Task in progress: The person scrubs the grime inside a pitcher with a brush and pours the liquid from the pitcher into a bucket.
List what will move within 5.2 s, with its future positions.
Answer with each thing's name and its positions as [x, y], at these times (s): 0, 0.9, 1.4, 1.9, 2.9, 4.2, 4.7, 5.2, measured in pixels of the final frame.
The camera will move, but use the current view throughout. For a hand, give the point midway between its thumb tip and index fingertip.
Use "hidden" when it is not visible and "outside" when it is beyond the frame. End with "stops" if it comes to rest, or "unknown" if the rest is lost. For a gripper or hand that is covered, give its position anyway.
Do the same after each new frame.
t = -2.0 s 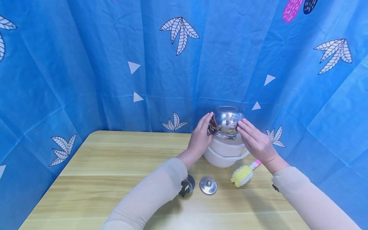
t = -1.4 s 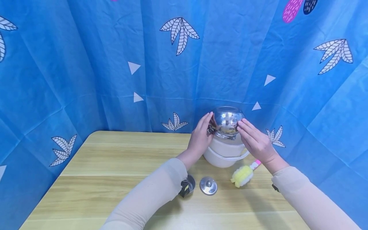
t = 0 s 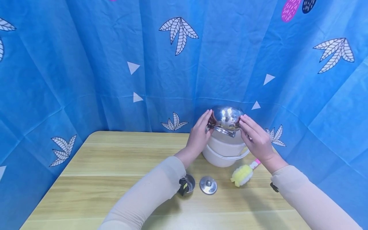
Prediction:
stainless steel teapot-style pitcher: [225, 121] [225, 120] [225, 120] [224, 120] [220, 120] [204, 123] [197, 126] [190, 130]
left hand: [210, 120] [211, 117] [212, 118] [213, 117] [209, 113] [194, 113] [187, 115] [181, 120]
right hand: [240, 125] [239, 122] [240, 122] [240, 119] [236, 115] [219, 118] [212, 119] [205, 125]

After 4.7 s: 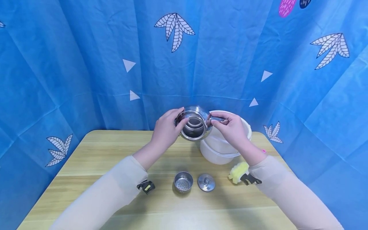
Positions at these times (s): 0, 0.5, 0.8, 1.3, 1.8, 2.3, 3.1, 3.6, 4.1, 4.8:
stainless steel teapot-style pitcher: [194, 124] [188, 129] [183, 132] [177, 138] [173, 143] [167, 149] [159, 157] [155, 160] [151, 163] [147, 166]
left hand: [184, 113] [178, 118] [174, 121] [167, 127] [163, 133] [158, 138] [149, 146] [144, 147] [141, 150] [139, 152]
right hand: [209, 117] [202, 122] [197, 126] [190, 132] [185, 137] [180, 143] [171, 151] [167, 154] [164, 157] [161, 161]

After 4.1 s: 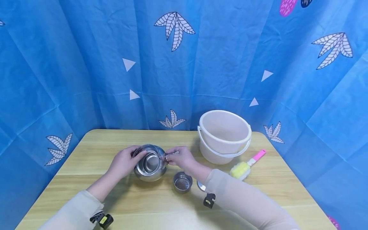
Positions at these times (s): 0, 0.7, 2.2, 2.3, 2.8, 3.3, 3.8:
left hand: [141, 149] [138, 151] [136, 152] [136, 152] stops

